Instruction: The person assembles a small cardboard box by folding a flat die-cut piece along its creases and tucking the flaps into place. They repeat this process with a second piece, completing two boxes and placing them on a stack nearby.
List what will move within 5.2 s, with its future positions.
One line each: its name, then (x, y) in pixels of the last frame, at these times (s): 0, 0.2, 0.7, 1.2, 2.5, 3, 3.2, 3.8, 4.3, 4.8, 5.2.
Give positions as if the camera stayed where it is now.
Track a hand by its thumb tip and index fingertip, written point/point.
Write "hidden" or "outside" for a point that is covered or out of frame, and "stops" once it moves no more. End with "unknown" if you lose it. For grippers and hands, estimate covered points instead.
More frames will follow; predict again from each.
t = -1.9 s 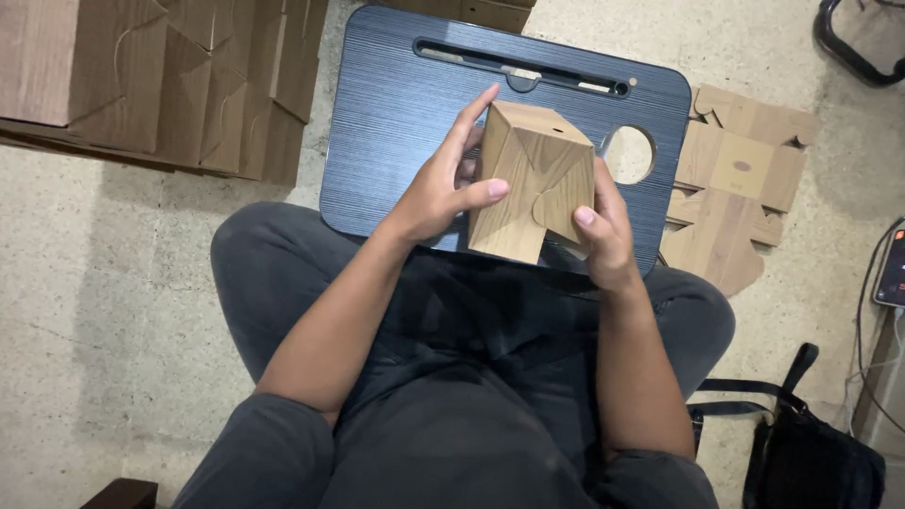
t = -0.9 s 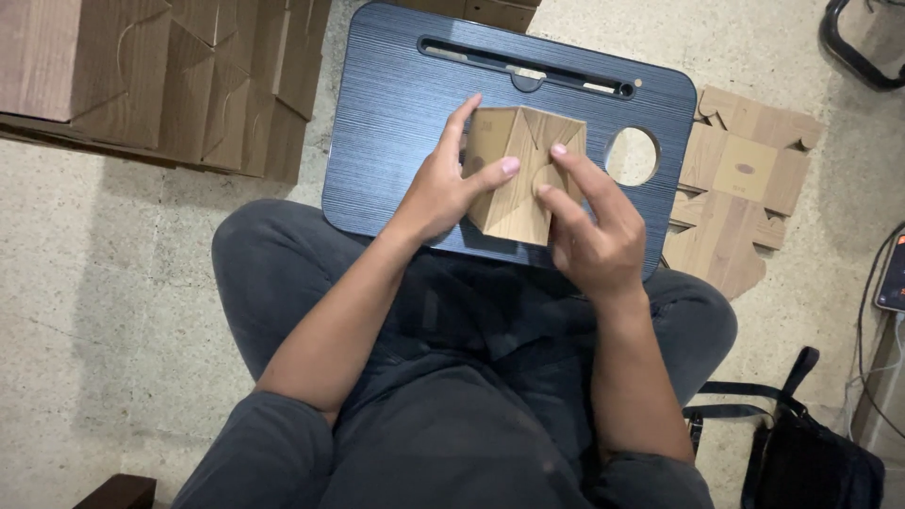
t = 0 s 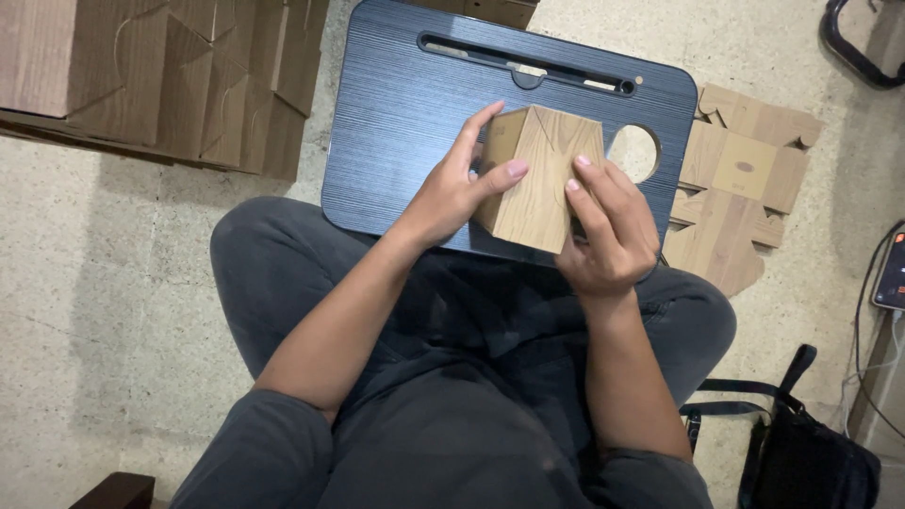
folded wood-grain cardboard box: (540, 178) (541, 177) (533, 178) (537, 192) (548, 190) (543, 191) (543, 192) (545, 191) stops
left hand: (528, 167)/(504, 100) (533, 169)/(507, 104) (505, 135)/(525, 103) (508, 151)/(556, 140) (533, 216)/(509, 97) (524, 191)/(511, 89) (521, 192)/(512, 92) (530, 206)/(516, 95) (528, 221)/(518, 97) (548, 270)/(554, 133) (540, 251)/(533, 116)
right hand: (547, 191)/(563, 186) (549, 189)/(557, 182) (612, 256)/(637, 150) (573, 280)/(603, 160) (574, 237)/(608, 130) (581, 222)/(604, 132) (582, 221)/(605, 135) (569, 233)/(618, 141) (626, 248)/(636, 148) (622, 235)/(632, 140) (619, 237)/(623, 129)

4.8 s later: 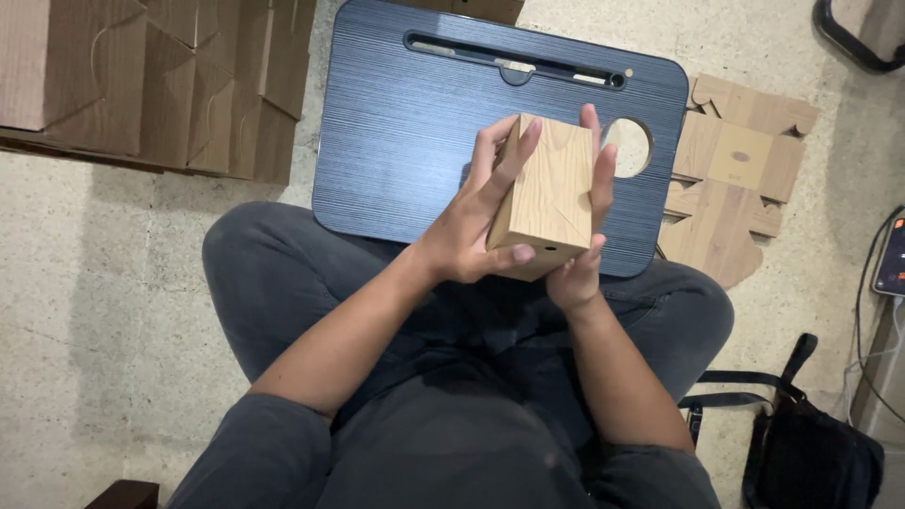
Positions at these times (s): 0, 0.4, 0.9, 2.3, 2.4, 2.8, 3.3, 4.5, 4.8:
folded wood-grain cardboard box: (544, 195) (540, 191) (464, 158) outside outside outside hidden hidden hidden
left hand: (538, 268)/(539, 130) (529, 248)/(517, 113) (425, 202)/(392, 96) (499, 215)/(484, 148) (499, 217)/(484, 146) (492, 215)/(482, 140) (499, 263)/(492, 138) (564, 257)/(564, 173) (559, 257)/(564, 176)
right hand: (611, 231)/(618, 134) (607, 233)/(608, 123) (498, 252)/(522, 157) outside outside (598, 34)/outside (657, 103)/(702, 68) (692, 122)/(717, 93) (687, 130)/(711, 101)

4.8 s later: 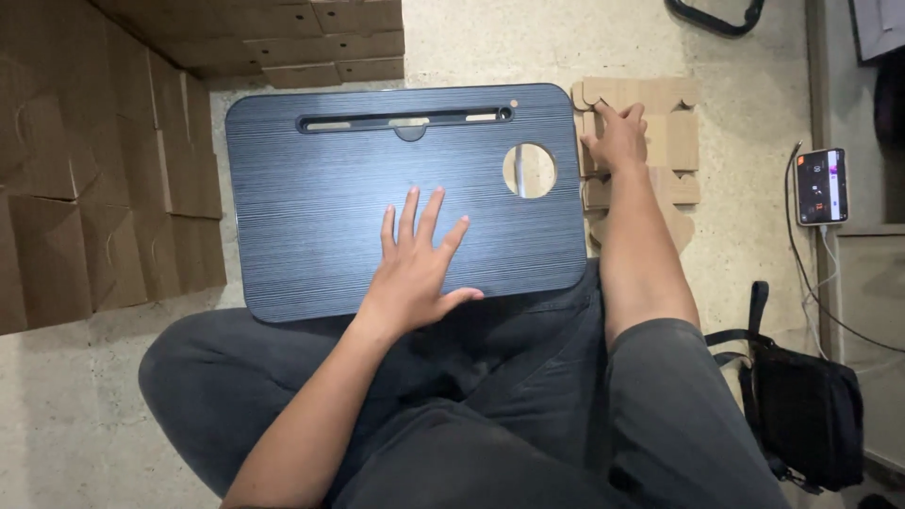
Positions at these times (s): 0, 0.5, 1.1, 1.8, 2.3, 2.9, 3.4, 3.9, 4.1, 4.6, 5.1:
die-cut wood-grain cardboard sheet: (662, 156) (653, 165) (655, 172) (652, 176) (712, 141) (535, 124) (388, 188) (361, 205) (356, 209) (340, 215) (346, 214)
left hand: (482, 300)/(465, 221) (467, 301)/(459, 225) (465, 299)/(459, 225) (469, 302)/(463, 227) (473, 294)/(459, 229) (309, 190)/(304, 160) (378, 211)/(330, 168) (416, 235)/(393, 197) (415, 240)/(393, 200) (415, 231)/(418, 182) (434, 239)/(426, 186)
right hand: (584, 139)/(597, 108) (606, 130)/(605, 113) (618, 131)/(619, 143) (621, 138)/(630, 134) (782, 97)/(784, 92) (660, 158)/(647, 138) (504, 199)/(508, 197) (575, 186)/(531, 162) (540, 176)/(500, 154) (422, 235)/(424, 185) (418, 228)/(433, 173)

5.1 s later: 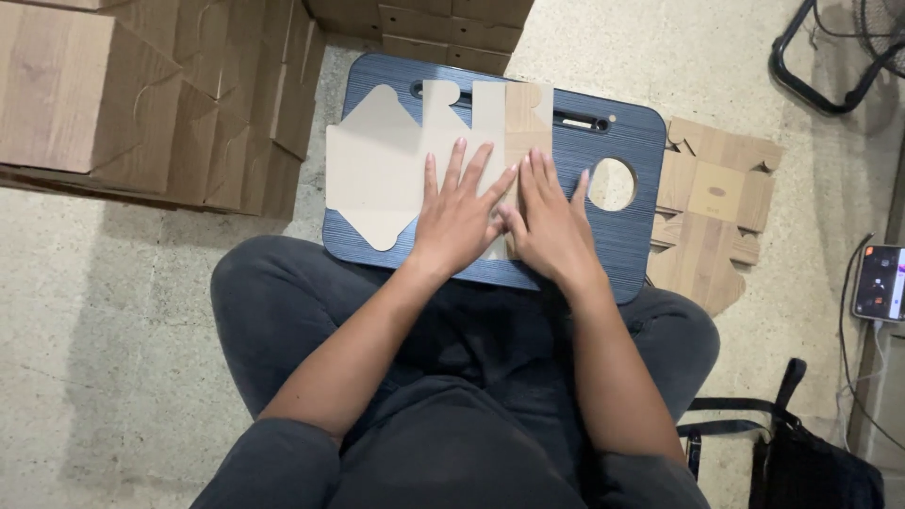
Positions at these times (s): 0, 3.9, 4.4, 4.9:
left hand: (509, 222)/(514, 171) (84, 120)/(129, 105) unknown

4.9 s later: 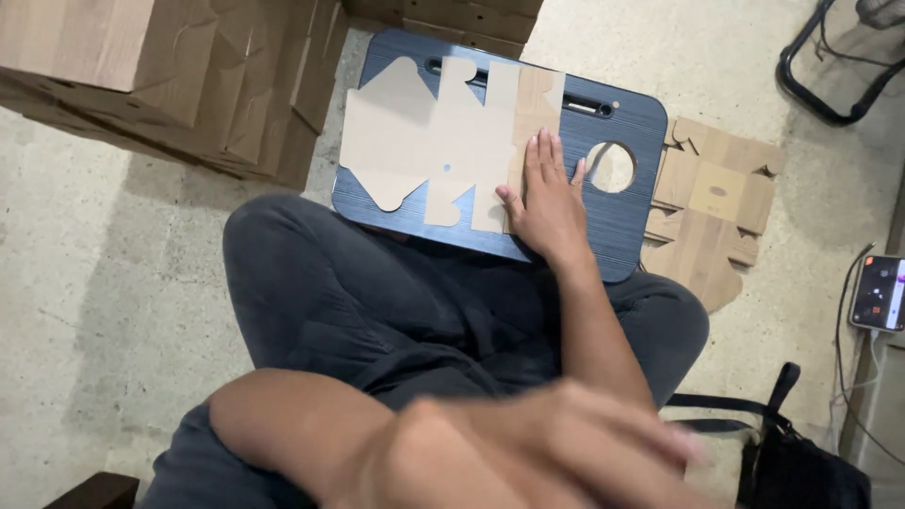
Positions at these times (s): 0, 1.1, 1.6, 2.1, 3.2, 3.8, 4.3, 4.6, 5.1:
die-cut wood-grain cardboard sheet: (460, 146) (464, 144) (465, 145) (471, 154) (490, 151) (481, 159) stops
left hand: outside (513, 176)/(527, 132) (521, 179)/(524, 129) (483, 193)/(461, 127) (417, 71)/(462, 87) (501, 180)/(480, 129) (503, 185)/(481, 129) stops
right hand: (499, 184)/(534, 138) (502, 168)/(531, 126) (510, 207)/(529, 182) (534, 194)/(554, 138) (548, 179)/(531, 136) (483, 207)/(513, 154) (474, 211)/(514, 156) (476, 216)/(513, 162) (486, 178)/(516, 142)

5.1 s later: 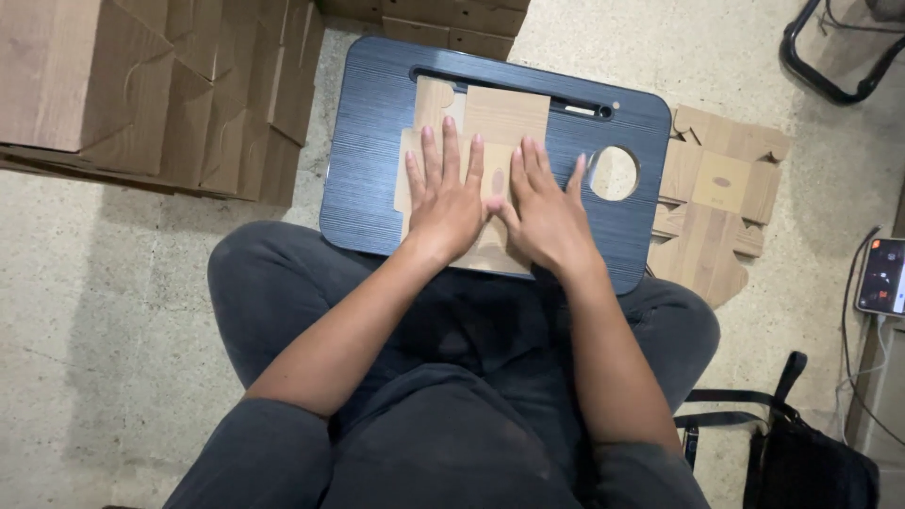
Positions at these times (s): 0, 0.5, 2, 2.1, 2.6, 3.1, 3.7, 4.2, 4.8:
die-cut wood-grain cardboard sheet: (477, 175) (478, 175) (473, 171) (475, 171) (481, 168) (496, 172) (487, 171) (506, 173) (507, 171)
left hand: (500, 202)/(476, 140) (503, 199)/(479, 140) (511, 215)/(443, 145) (507, 211)/(444, 140) (489, 174)/(490, 144) (541, 218)/(547, 189) (409, 128)/(348, 101) (470, 139)/(465, 104) (516, 193)/(502, 140)
right hand: (485, 197)/(515, 153) (480, 239)/(512, 189) (513, 200)/(540, 162) (513, 200)/(541, 162) (530, 191)/(528, 164) (569, 186)/(566, 178) (552, 209)/(591, 164) (543, 202)/(553, 167) (540, 205)/(523, 156)

